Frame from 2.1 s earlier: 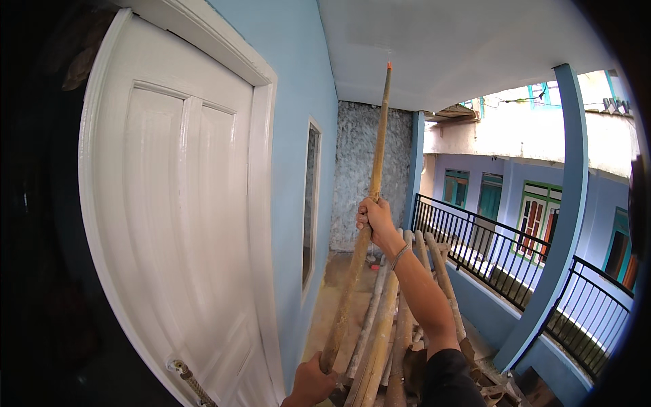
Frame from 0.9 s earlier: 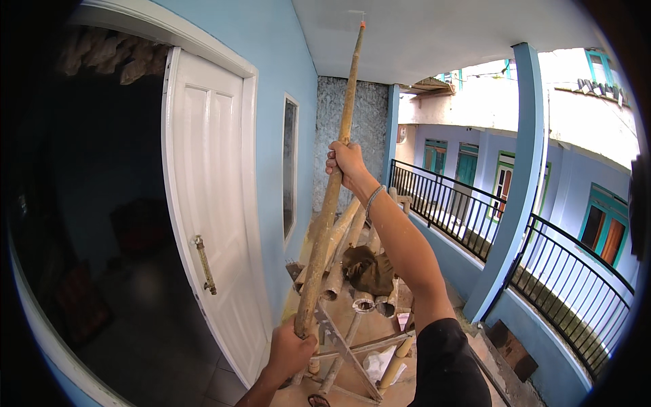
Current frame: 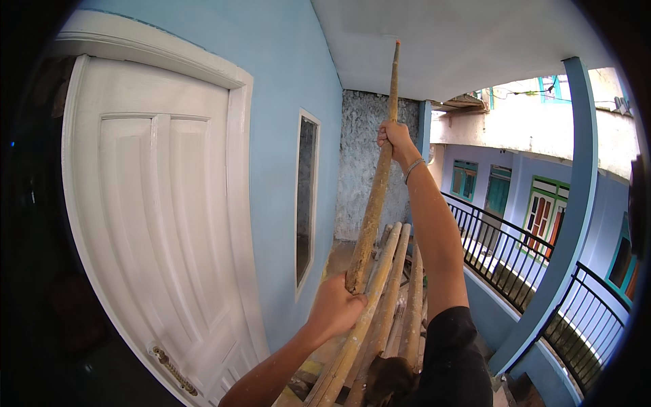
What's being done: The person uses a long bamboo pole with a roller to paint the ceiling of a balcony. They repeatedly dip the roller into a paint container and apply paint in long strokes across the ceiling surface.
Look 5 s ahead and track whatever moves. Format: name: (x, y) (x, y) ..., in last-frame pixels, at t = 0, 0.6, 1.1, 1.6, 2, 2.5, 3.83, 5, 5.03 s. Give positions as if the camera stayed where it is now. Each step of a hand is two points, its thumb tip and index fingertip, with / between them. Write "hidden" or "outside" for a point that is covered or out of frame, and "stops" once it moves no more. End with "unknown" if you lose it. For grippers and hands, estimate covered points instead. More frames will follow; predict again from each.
long bamboo pole with paint roller: (393, 117) (441, 307) outside hidden hidden hidden hidden hidden hidden
left hand: (359, 299)/(354, 296) outside unknown
right hand: (379, 125)/(383, 128) (414, 317)/(414, 318) unknown

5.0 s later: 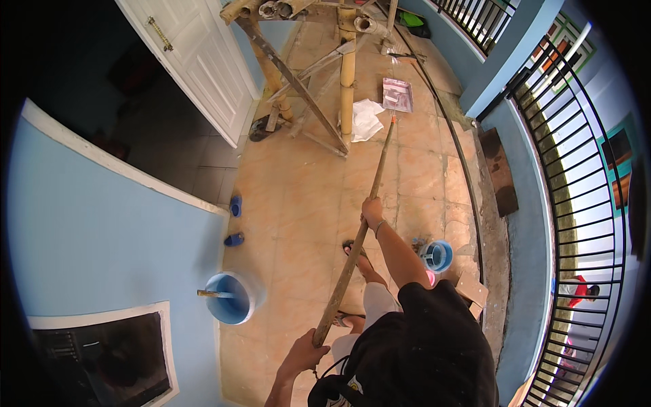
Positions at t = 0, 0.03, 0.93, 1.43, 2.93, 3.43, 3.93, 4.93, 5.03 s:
long bamboo pole with paint roller: (375, 188) (373, 193) (388, 172) outside hidden hidden hidden hidden hidden
left hand: (332, 345)/(324, 338) (328, 352)/(319, 346) (292, 320)/(286, 316) (248, 200)/(243, 196) outside (167, 11)/(164, 11) (156, 27)/(154, 27) outside outside
right hand: (368, 194)/(370, 198) (365, 200)/(367, 204) (371, 191)/(371, 198) outside unknown

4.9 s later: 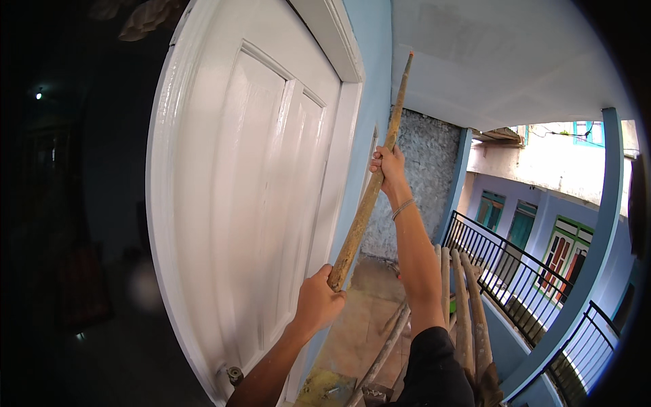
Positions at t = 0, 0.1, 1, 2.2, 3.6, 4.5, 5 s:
long bamboo pole with paint roller: (391, 139) (392, 146) (365, 183) (391, 123) (329, 189) (281, 204) (375, 156)
left hand: (341, 291)/(333, 281) (338, 315)/(329, 304) outside/(268, 402) (334, 277)/(330, 264) outside outside outside
right hand: (377, 148)/(382, 147) (377, 159)/(383, 157) (339, 209)/(352, 193) (378, 124)/(382, 126) (286, 232)/(314, 201) (226, 267)/(259, 230) (358, 174)/(355, 180)

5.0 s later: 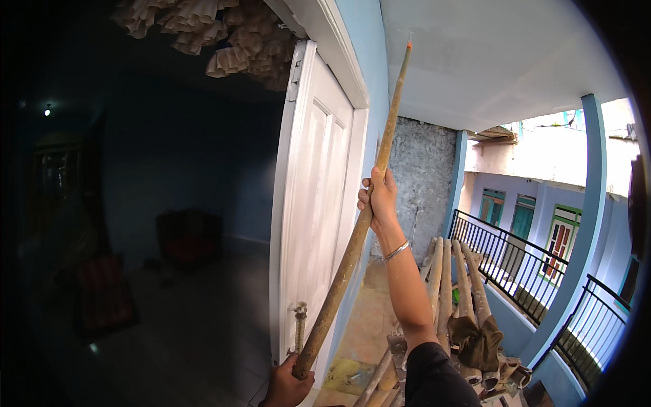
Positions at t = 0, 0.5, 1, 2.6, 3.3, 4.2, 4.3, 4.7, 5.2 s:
long bamboo pole with paint roller: (384, 158) (395, 146) (371, 178) (344, 178) (353, 182) (349, 162) (347, 160) (340, 168) (339, 166)
left hand: (313, 374)/(307, 360) (338, 337)/(329, 327) (300, 375)/(292, 369) outside outside/(271, 397) outside outside outside outside
right hand: (375, 168)/(374, 171) (385, 154)/(388, 155) (353, 196)/(360, 188) (298, 252)/(319, 222) (323, 228)/(333, 218) (334, 183)/(341, 166) (332, 180)/(339, 162) (319, 197)/(334, 171) (317, 201)/(338, 177)

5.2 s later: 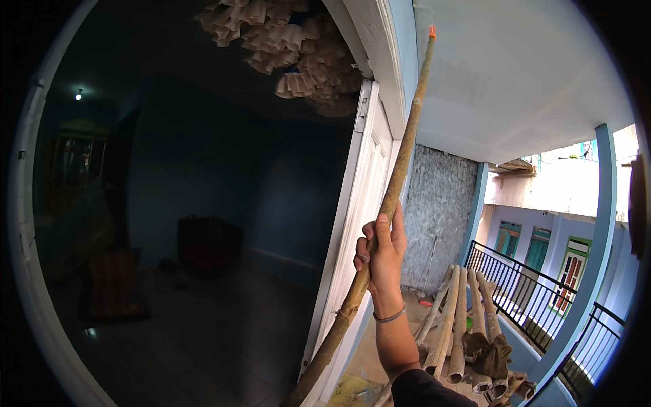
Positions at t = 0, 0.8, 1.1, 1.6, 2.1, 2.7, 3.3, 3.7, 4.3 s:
long bamboo pole with paint roller: (394, 190) (391, 173) (391, 183) (400, 180) (411, 167) (410, 188) (418, 210) (422, 195) (450, 193)
left hand: outside outside outside outside (298, 401)/(298, 397) (314, 394)/(313, 389) outside (340, 390)/(333, 382) (383, 367)/(377, 365)
right hand: (382, 216)/(394, 199) (381, 185)/(388, 171) (381, 198)/(386, 183) (391, 195)/(399, 181) (404, 176)/(403, 167) (406, 198)/(411, 189) (420, 221)/(425, 209) (421, 202)/(423, 194) (446, 193)/(445, 193)

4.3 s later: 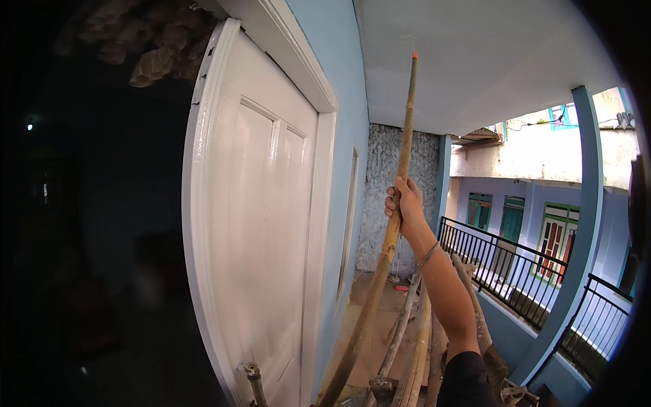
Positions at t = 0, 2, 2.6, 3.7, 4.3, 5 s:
long bamboo pole with paint roller: (402, 177) outside hidden outside outside (550, 336)

